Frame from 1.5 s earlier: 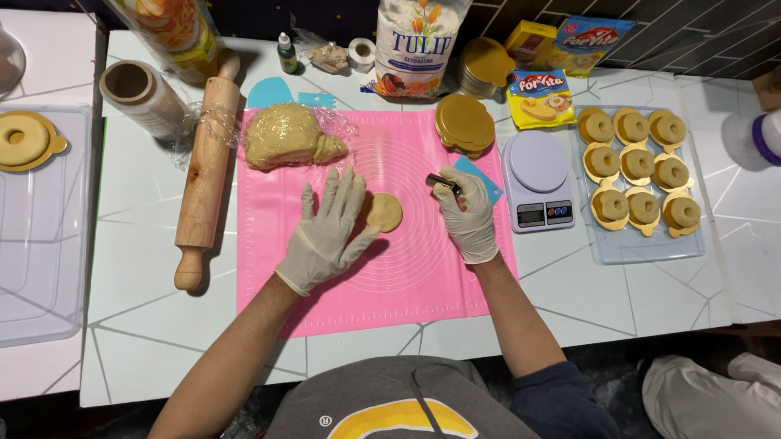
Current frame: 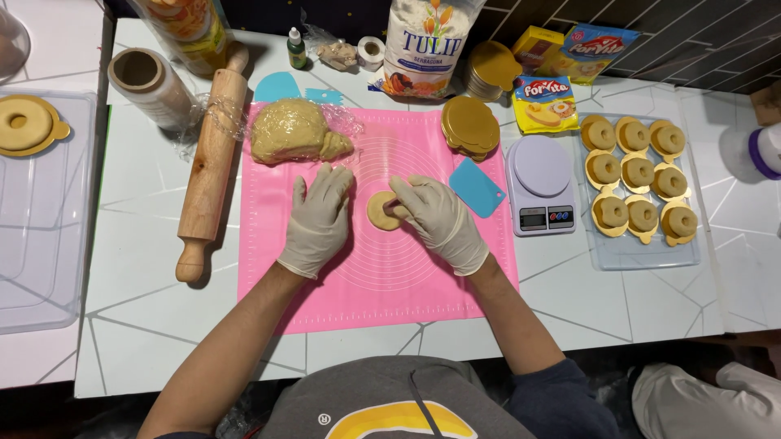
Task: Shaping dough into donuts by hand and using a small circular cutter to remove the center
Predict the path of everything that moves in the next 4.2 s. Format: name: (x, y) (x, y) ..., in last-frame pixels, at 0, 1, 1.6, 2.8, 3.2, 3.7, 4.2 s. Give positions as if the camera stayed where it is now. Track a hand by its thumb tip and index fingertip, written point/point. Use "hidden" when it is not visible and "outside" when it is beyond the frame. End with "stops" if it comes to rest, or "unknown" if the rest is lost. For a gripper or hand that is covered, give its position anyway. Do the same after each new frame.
small metal cylinder cutter: (394, 209) (393, 209) (393, 211) (390, 209) (394, 205) (412, 200) (391, 208)
left hand: (348, 201)/(351, 172) (353, 203)/(356, 173) (352, 204)/(356, 175) (354, 205)/(357, 176) (353, 206)/(356, 176) (353, 205)/(356, 174) (395, 228)/(384, 199)
right hand: (394, 211)/(392, 180) (387, 219)/(388, 194) (393, 216)/(397, 208) (384, 217)/(388, 204) (383, 215)/(386, 193) (401, 202)/(405, 198) (398, 200)/(397, 189)

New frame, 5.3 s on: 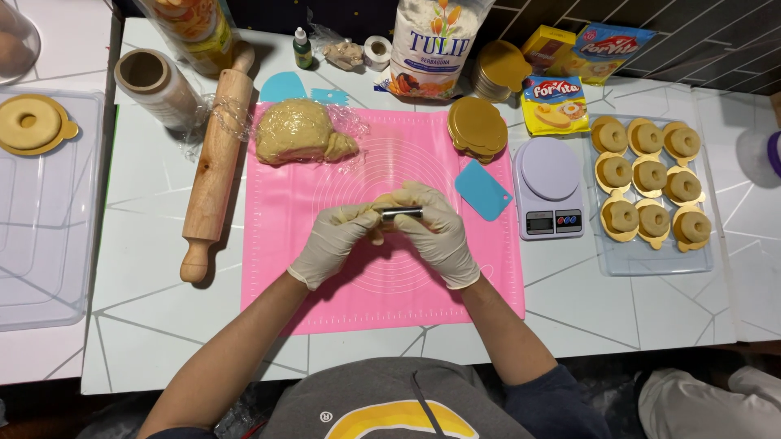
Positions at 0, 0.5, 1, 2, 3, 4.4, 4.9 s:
small metal cylinder cutter: (402, 213) (419, 162) (409, 142) stops
round gold cardboard base: (477, 124) (477, 124) (477, 124) (481, 120) (507, 124) (509, 136) (482, 146)
small dough cutout piece: (377, 237) (310, 185) (311, 181) (304, 174) (299, 164) stops
left hand: (382, 217)/(385, 209) (331, 181)/(319, 174) (318, 176)/(311, 163) (312, 174)/(303, 167) (252, 137)/(237, 127) (296, 152)/(268, 119) (265, 161)/(252, 138)
right hand: (388, 220)/(392, 199) (410, 168)/(432, 168) (416, 147)/(422, 142) (457, 134)/(506, 108) (530, 115)/(565, 94) (531, 122)/(566, 100) (494, 136)/(517, 115)

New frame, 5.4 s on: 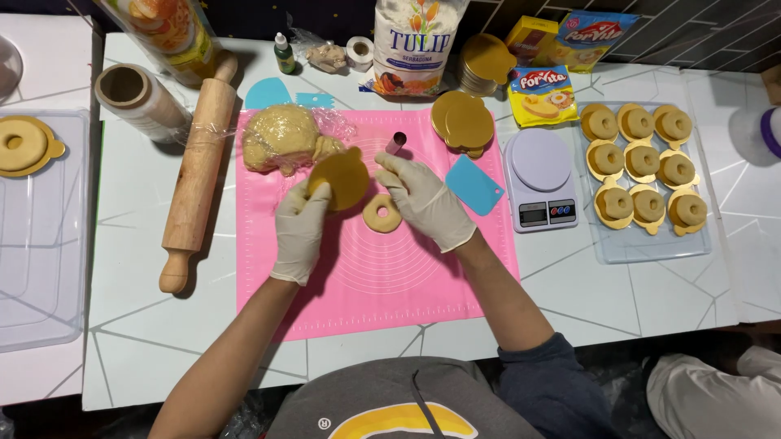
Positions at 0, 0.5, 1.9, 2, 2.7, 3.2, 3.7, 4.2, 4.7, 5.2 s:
round dough donut: (382, 213) (378, 215) (367, 201) (362, 201) (335, 190) (331, 186) (337, 188) (335, 193) stops
round gold cardboard base: (338, 180) (322, 181) (365, 205) (361, 205) (336, 193) (330, 189) (336, 191) stops
left hand: (330, 184)/(328, 171) (316, 182)/(305, 167) (338, 191)/(346, 179) (344, 191)/(345, 175) (296, 181)/(309, 171) (277, 183)/(312, 158) (287, 187)/(324, 157) (327, 185)/(327, 176) stops
right hand: (377, 183)/(372, 167) (376, 208)/(379, 203) (387, 171)/(378, 168) (382, 176)/(365, 164) (352, 212)/(345, 164) (339, 229)/(324, 185) (331, 231)/(319, 184) (349, 207)/(356, 152) (340, 215)/(333, 169) (345, 212)/(349, 155)

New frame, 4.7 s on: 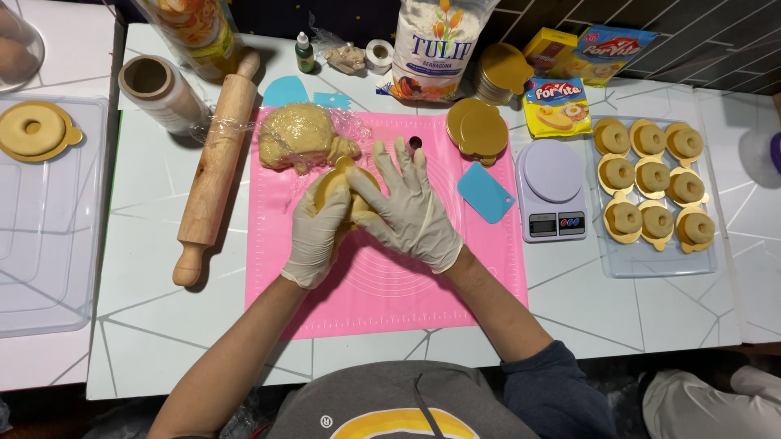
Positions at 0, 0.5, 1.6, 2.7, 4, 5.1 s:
round dough donut: (347, 193) (351, 197) (359, 199) (524, 191) (654, 257) (663, 259)
round gold cardboard base: (345, 195) (350, 198) (359, 202) (522, 194) (654, 259) (661, 262)
left hand: (347, 184)/(340, 171) (346, 188)/(342, 176) (331, 183)/(340, 168) (346, 188)/(357, 185) (347, 191)/(356, 189) (380, 226)/(376, 190)
right hand: (353, 217)/(350, 171) (360, 214)/(367, 157) (384, 182)/(377, 179) (538, 207)/(533, 208) (672, 264)/(653, 261) (399, 230)/(407, 193)

